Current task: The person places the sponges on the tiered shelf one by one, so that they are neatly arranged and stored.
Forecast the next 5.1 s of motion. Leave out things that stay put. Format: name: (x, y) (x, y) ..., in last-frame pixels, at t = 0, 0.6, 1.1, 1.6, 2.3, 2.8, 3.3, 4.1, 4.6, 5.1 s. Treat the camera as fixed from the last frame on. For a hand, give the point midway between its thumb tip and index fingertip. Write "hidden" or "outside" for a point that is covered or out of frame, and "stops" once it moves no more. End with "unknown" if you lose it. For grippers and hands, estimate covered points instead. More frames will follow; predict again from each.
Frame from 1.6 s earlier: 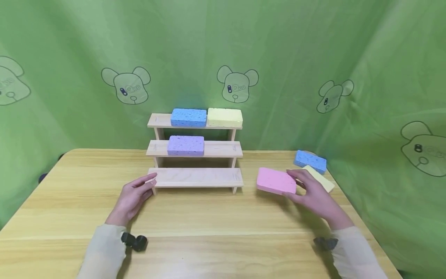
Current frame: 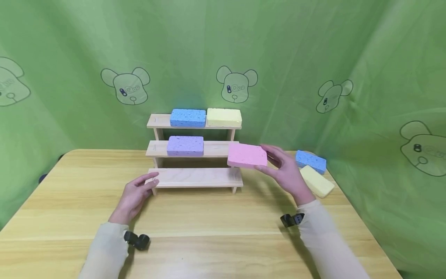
pink sponge: (247, 155) (236, 148) (229, 146) (225, 147) stops
right hand: (269, 155) (258, 148) (251, 145) (247, 145) (250, 145) (263, 151) (278, 163) (304, 171) (331, 181) (334, 188)

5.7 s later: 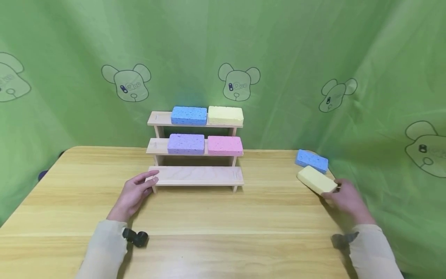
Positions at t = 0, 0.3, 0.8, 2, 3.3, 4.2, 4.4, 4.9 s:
pale yellow sponge: (317, 181) (316, 179) (305, 174) (265, 170) (239, 176) (220, 176) (215, 175) (202, 174)
right hand: (338, 187) (337, 182) (327, 177) (290, 173) (264, 177) (246, 175) (241, 175) (228, 173)

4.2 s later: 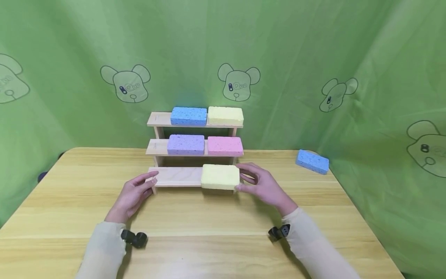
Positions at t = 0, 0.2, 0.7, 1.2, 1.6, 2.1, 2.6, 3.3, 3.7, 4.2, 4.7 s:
pale yellow sponge: (220, 177) (215, 176) (202, 175) (191, 177) (186, 175) (182, 175) stops
right hand: (246, 176) (241, 175) (228, 174) (218, 175) (211, 173) (209, 172) (231, 176) (268, 172) (290, 171) (313, 169) (325, 162)

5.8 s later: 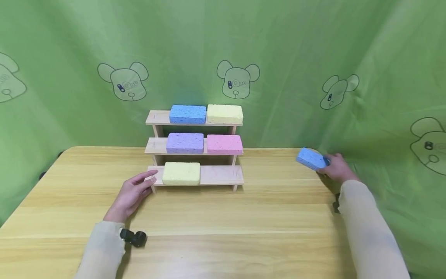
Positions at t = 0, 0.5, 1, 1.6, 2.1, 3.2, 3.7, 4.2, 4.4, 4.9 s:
blue sponge: (312, 160) (313, 163) (307, 166) (295, 170) (285, 172) (265, 176) (254, 176) (242, 177) (237, 177) (232, 176)
right hand: (330, 163) (331, 165) (324, 168) (313, 172) (302, 174) (284, 177) (274, 177) (262, 177) (257, 176) (253, 175)

